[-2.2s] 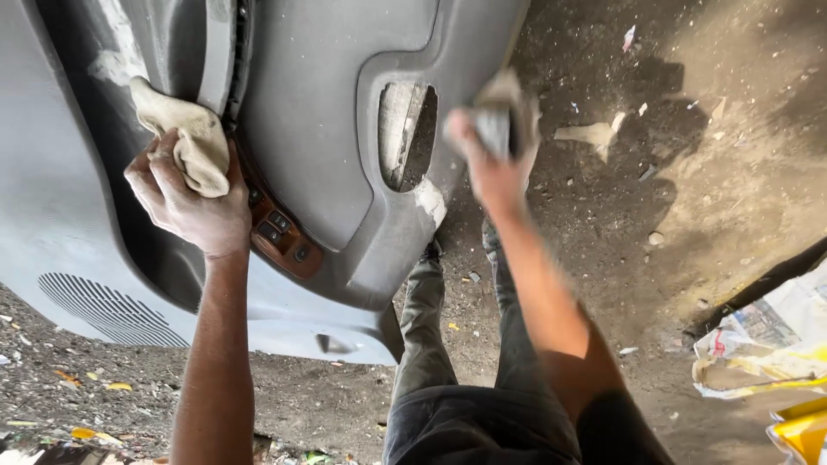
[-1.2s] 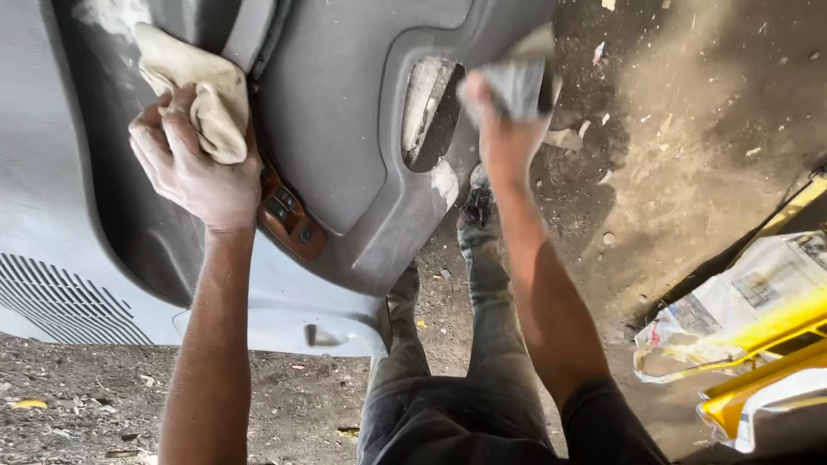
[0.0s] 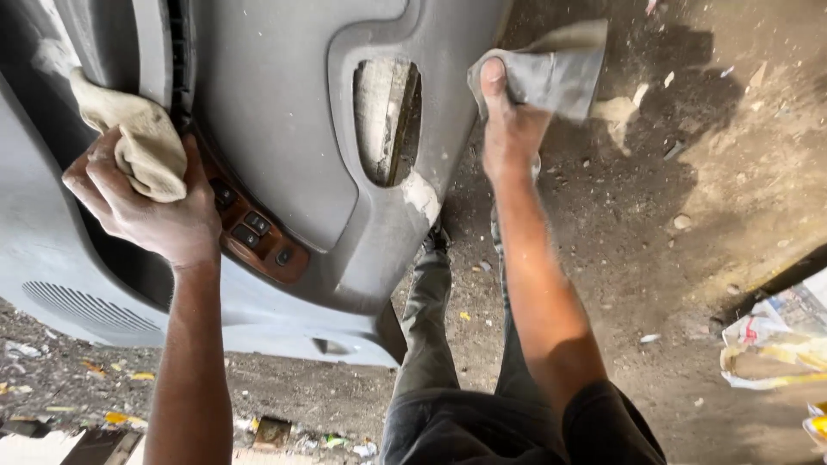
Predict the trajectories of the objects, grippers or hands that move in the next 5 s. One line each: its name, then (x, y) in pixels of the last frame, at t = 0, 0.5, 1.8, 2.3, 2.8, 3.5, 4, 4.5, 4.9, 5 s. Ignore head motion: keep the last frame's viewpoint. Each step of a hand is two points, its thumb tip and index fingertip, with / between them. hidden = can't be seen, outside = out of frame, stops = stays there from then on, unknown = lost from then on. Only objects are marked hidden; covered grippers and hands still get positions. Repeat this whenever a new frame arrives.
grey sandpaper sheet: (549, 78) (479, 210) (681, 11) outside hidden outside hidden outside outside outside
cream cloth rag: (137, 134) (140, 148) (108, 134) (51, 34) outside outside outside outside outside outside
left hand: (182, 154)/(122, 143) (176, 159)/(118, 144) (144, 152)/(101, 137) (99, 62)/(22, 7) outside outside outside outside outside outside
right hand: (474, 110)/(477, 125) (455, 184)/(454, 180) (678, 47)/outside unknown

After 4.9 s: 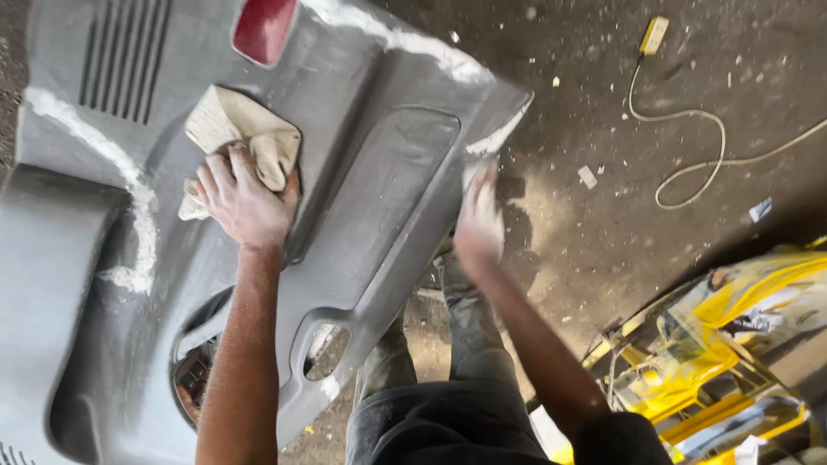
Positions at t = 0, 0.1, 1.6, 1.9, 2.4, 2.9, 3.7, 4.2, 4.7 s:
grey sandpaper sheet: (481, 178) (505, 154) (506, 167) (481, 205) (464, 196) (515, 100) (463, 80) (423, 62) (416, 39)
cream cloth rag: (243, 142) (249, 143) (267, 132) (270, 133) (253, 131) (222, 145) (228, 190) (242, 189) (253, 181)
left hand: (290, 169)/(246, 147) (291, 170)/(247, 148) (303, 154)/(245, 144) (307, 154)/(248, 144) (298, 154)/(242, 135) (285, 167)/(238, 146) (261, 177)/(216, 173) (271, 177)/(220, 176) (270, 168)/(230, 174)
right hand: (468, 216)/(482, 179) (474, 206)/(490, 169) (498, 179)/(510, 157) (473, 213)/(487, 191) (462, 205)/(472, 178) (500, 105)/(515, 87) (446, 117)/(462, 81) (407, 94)/(419, 65) (402, 74)/(425, 37)

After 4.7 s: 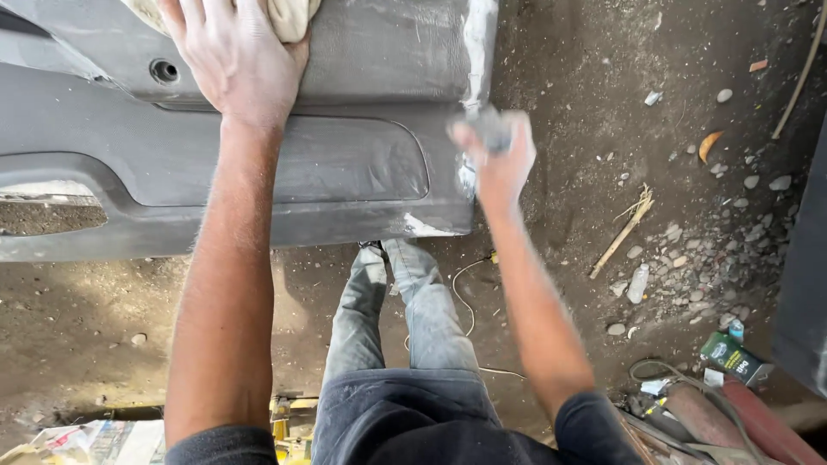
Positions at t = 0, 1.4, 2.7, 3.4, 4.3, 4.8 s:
grey sandpaper sheet: (488, 130) (499, 156) outside outside outside outside
cream cloth rag: (265, 12) outside outside outside outside (170, 113)
left hand: (291, 28)/outside (298, 19)/outside (281, 17)/outside (270, 39)/outside (239, 17)/outside unknown
right hand: (456, 131)/(492, 136) (494, 156)/(496, 135) outside outside outside outside

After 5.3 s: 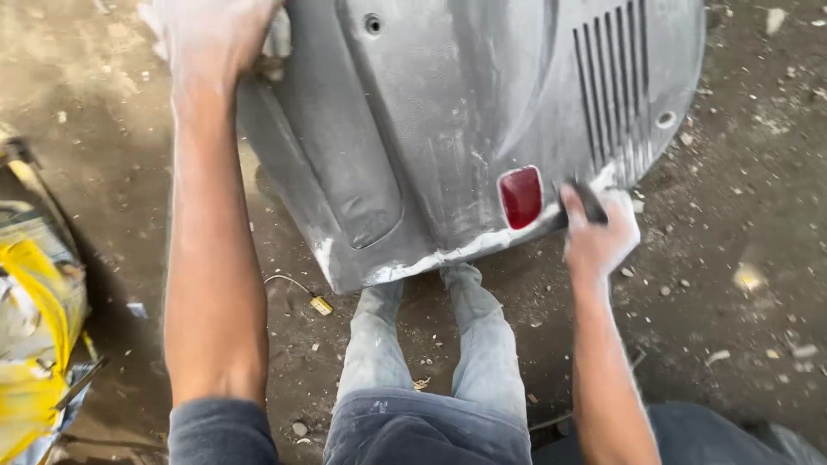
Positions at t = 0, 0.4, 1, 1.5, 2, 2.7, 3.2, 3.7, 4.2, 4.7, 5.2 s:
grey sandpaper sheet: (587, 201) (585, 191) (566, 216) (601, 220) (574, 238) (432, 265) (442, 272) (496, 277) (594, 215) (610, 213) (614, 200)
cream cloth rag: (252, 32) (238, 21) stops
left hand: (261, 4)/(252, 48) (446, 77)/(389, 17) (441, 72)/(388, 11) (441, 88)/(407, 27) (458, 96)/(463, 56) (464, 92)/(460, 54) (462, 106)/(444, 74) (456, 87)/(459, 48) (453, 88)/(457, 55) (466, 98)/(464, 63) (456, 87)/(454, 50)
right hand: (565, 189)/(583, 186) (563, 169)/(582, 166) (547, 203)/(562, 213) (587, 207)/(589, 215) (565, 222)/(570, 225) (441, 248)/(458, 267) (419, 255)/(434, 276) (483, 260)/(491, 267) (584, 191)/(596, 205) (603, 216)/(621, 196) (598, 210)/(627, 190)

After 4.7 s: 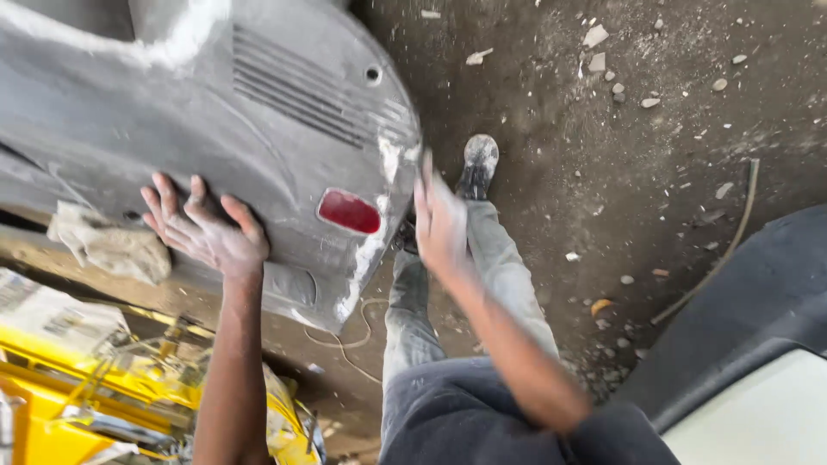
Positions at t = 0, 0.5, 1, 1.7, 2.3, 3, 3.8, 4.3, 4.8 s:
grey sandpaper sheet: (426, 174) (407, 171) (242, 82) (153, 6) outside (190, 82) (159, 37) (228, 135) (239, 111)
left hand: (228, 201)/(201, 184) (217, 200)/(189, 182) (213, 209)/(190, 193) (195, 202)/(170, 193) outside (176, 186)/(198, 235) (190, 183)/(197, 230) (197, 187)/(196, 228) (195, 184)/(187, 234)
right hand: (420, 184)/(426, 151) (402, 189)/(408, 156) (278, 100)/(232, 75) (149, 6)/outside outside/(107, 3) (217, 60)/(180, 75) (174, 23)/(159, 50) (247, 130)/(224, 139) (252, 93)/(226, 114)

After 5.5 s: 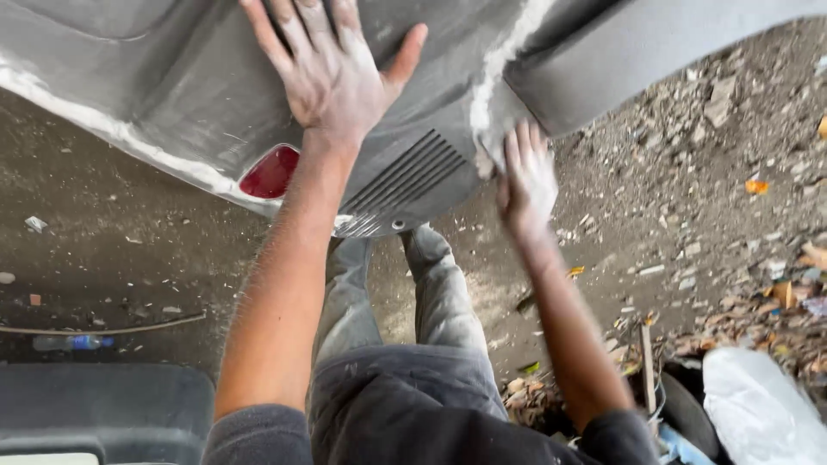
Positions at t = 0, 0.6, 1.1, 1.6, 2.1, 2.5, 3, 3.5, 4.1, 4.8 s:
grey sandpaper sheet: (504, 145) (475, 171) (485, 181) (556, 123) outside outside outside outside outside (629, 55)
left hand: (397, 38)/outside (402, 32)/outside (395, 40)/outside (397, 39)/outside (397, 47)/outside (407, 42)/outside (642, 50)/outside (525, 104)/(490, 44) outside (481, 167)/(432, 129)
right hand: (484, 162)/(482, 137) (465, 193)/(467, 178) (485, 198)/(491, 169) (580, 139)/(570, 127) outside outside outside outside outside (657, 46)/(635, 20)

